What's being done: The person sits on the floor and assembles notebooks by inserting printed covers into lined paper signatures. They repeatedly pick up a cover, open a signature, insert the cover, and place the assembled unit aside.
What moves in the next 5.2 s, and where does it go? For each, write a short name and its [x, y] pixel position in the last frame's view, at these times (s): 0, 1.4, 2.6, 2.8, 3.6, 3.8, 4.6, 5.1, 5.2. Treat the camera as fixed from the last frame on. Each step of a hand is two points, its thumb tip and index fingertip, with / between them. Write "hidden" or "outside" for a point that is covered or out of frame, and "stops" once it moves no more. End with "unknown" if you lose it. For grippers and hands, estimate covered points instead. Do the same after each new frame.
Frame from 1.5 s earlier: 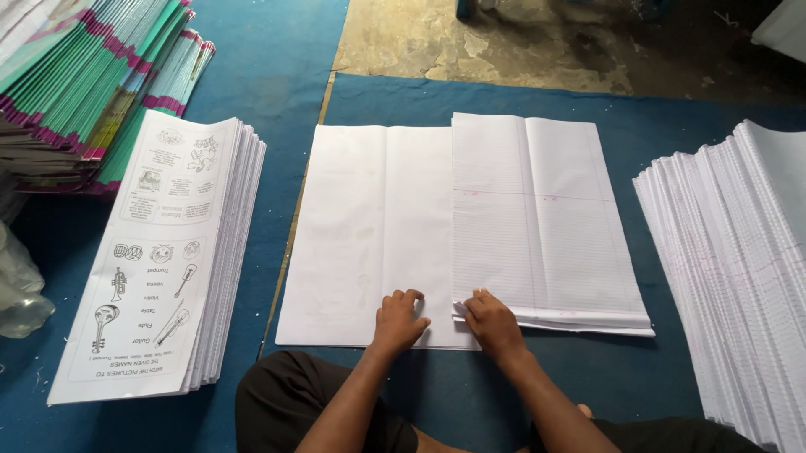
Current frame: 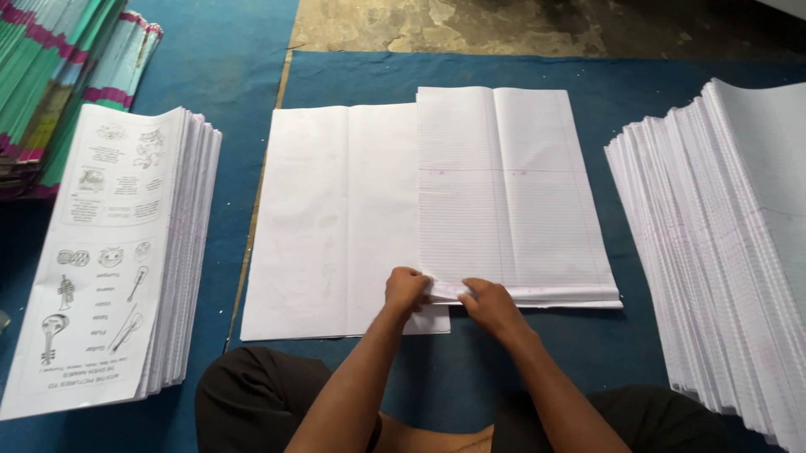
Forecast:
folded lined paper signature: [771, 195] outside outside outside [678, 106] [594, 157] [568, 182] [561, 200] [565, 190]
large creased lined sheets: [506, 191] [509, 197] [513, 190] [513, 192] [512, 189] [482, 188] stops
right hand: [459, 295]/[466, 282] [747, 219]/[786, 208] [723, 237]/[790, 217] [713, 236]/[774, 220] [671, 187]/[679, 185] [630, 163]/[646, 148] [592, 200]/[596, 196] [598, 248]/[603, 247] [600, 237]/[603, 237]

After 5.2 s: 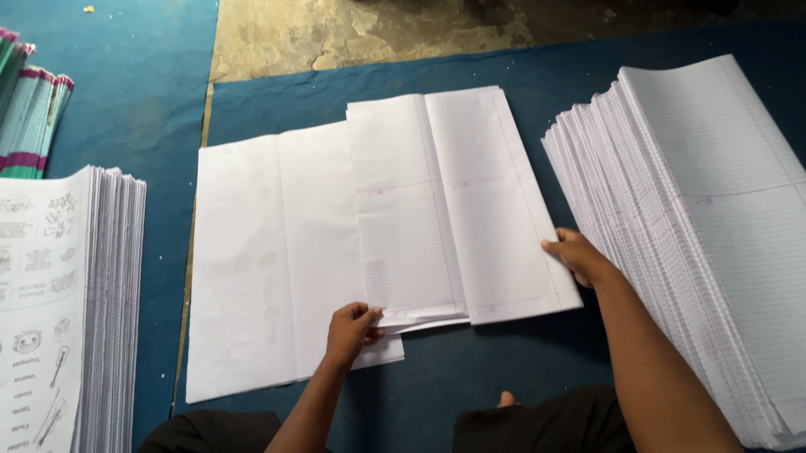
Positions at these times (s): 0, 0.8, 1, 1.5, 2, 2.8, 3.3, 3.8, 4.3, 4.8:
large creased lined sheets: [409, 208] [410, 210] [410, 210] [413, 209] [413, 207] [492, 194] [491, 201] [492, 200] [490, 203] [485, 203]
left hand: [377, 308]/[379, 314] [377, 310]/[378, 315] [377, 310]/[378, 314] [377, 311]/[377, 316] [415, 287]/[412, 296] [479, 275]/[468, 283] [472, 284]/[461, 284] [484, 283]/[481, 285] [470, 284]/[468, 287] [462, 285]/[459, 288]
right hand: [541, 243]/[546, 240] [538, 233]/[547, 221] [538, 234]/[548, 221] [539, 239]/[551, 227] [503, 223]/[512, 224] [541, 238]/[550, 247] [545, 246]/[553, 253] [542, 245]/[549, 253] [531, 241]/[557, 237] [520, 244]/[519, 254]

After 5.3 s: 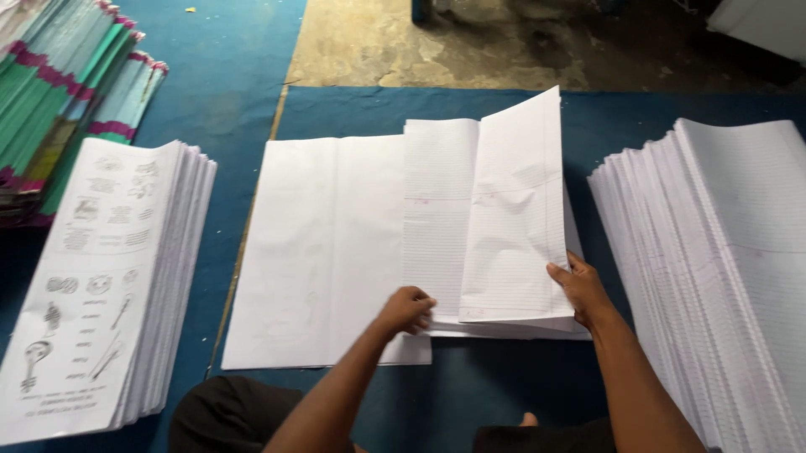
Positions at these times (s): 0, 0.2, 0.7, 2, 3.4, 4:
large creased lined sheets: [516, 214] [484, 215] [395, 229] [378, 237] stops
illustrated white cover sheet: [331, 247] [331, 247] [296, 241] [288, 247] [283, 246] [281, 246]
left hand: [434, 301]/[430, 304] [360, 284]/[359, 287] [230, 309]/[223, 308] [230, 316]/[222, 311] [252, 303]/[243, 307] [254, 301]/[242, 288]
right hand: [548, 266]/[550, 252] [518, 267]/[516, 253] [428, 281]/[428, 267] [409, 290]/[415, 276] stops

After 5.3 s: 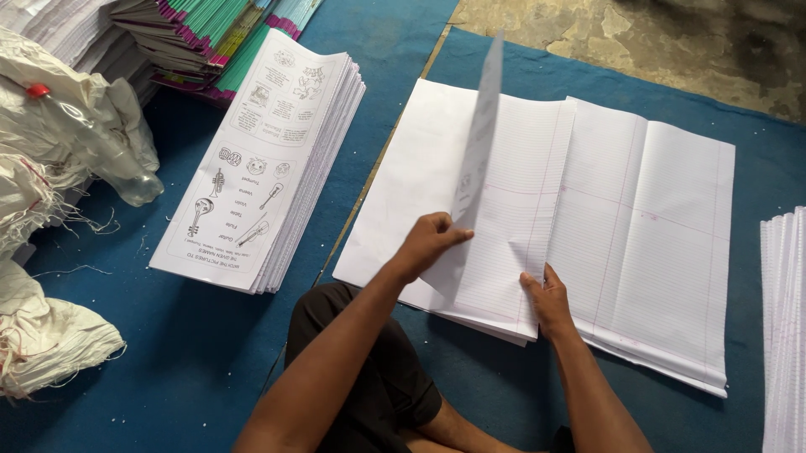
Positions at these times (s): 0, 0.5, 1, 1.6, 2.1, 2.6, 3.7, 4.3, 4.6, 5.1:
large creased lined sheets: [516, 220] [539, 245] hidden hidden hidden hidden hidden hidden hidden hidden
illustrated white cover sheet: [471, 176] [509, 200] [511, 210] [505, 215] [510, 214] [491, 206] [500, 205] [505, 152] [535, 121] [556, 117]
left hand: [471, 233]/[459, 238] [517, 267]/[501, 271] [525, 265]/[514, 286] [446, 256]/[443, 251] [475, 263]/[472, 259] [449, 241]/[448, 234] [453, 240]/[454, 243] [456, 149]/[461, 147] [476, 141]/[485, 139] [478, 157]/[483, 160]
right hand: [523, 277]/[528, 262] [521, 276]/[528, 262] [548, 261]/[526, 265] [526, 276]/[525, 272] [529, 275]/[525, 270] [548, 264]/[525, 274] [525, 247]/[530, 233] [535, 241]/[534, 219] [546, 209]/[555, 193] [558, 179]/[563, 166]

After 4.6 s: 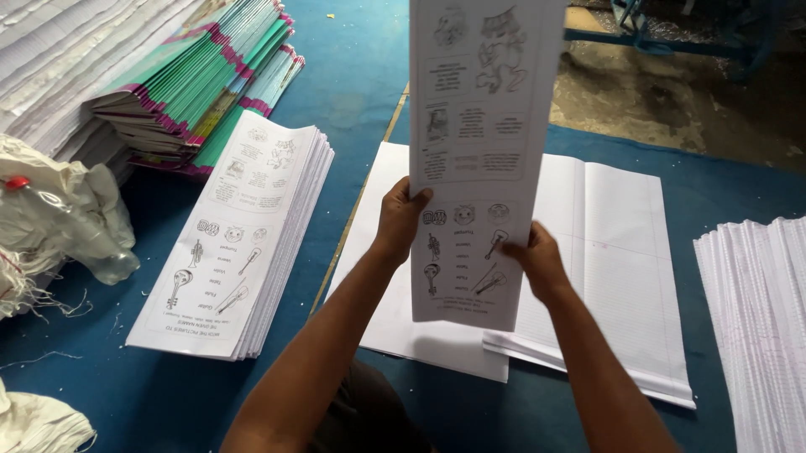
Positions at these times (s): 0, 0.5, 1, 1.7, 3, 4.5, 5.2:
illustrated white cover sheet: [476, 170] [492, 166] [498, 188] [485, 187] [289, 170] [241, 220] [240, 222]
left hand: [428, 190]/[435, 188] [429, 204]/[435, 206] [436, 239]/[441, 237] [416, 257]/[422, 257] [225, 211]/[225, 208] [171, 260]/[171, 252] [188, 268]/[159, 242]
right hand: [497, 244]/[503, 230] [501, 218]/[504, 206] [502, 240]/[497, 228] [490, 258]/[485, 252] [299, 238]/[302, 224] [234, 273]/[256, 265] [239, 274]/[268, 252]

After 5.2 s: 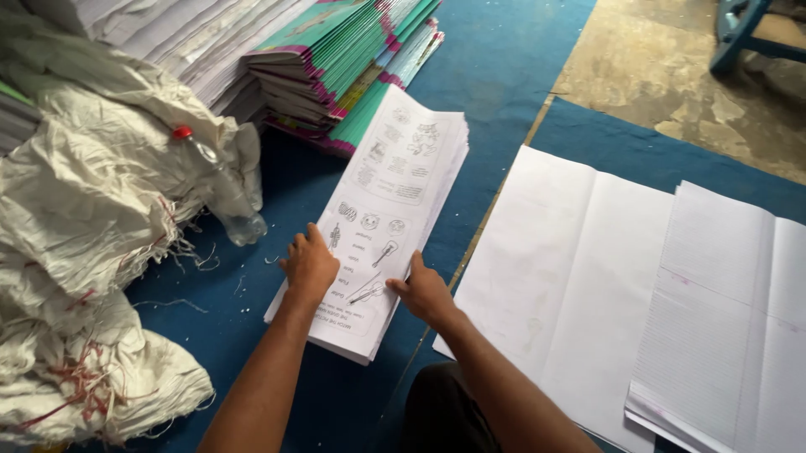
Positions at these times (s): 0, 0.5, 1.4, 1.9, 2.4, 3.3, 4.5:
left hand: [331, 258]/[308, 226] [424, 243]/[415, 215] [605, 395]/[608, 383] [642, 397]/[615, 375] [649, 393]/[627, 382] [654, 389]/[649, 389] [645, 398]/[639, 397]
right hand: [386, 278]/[412, 258] [541, 307]/[546, 296] [692, 435]/[700, 429] [692, 435]/[704, 429] [694, 439]/[704, 425] outside outside

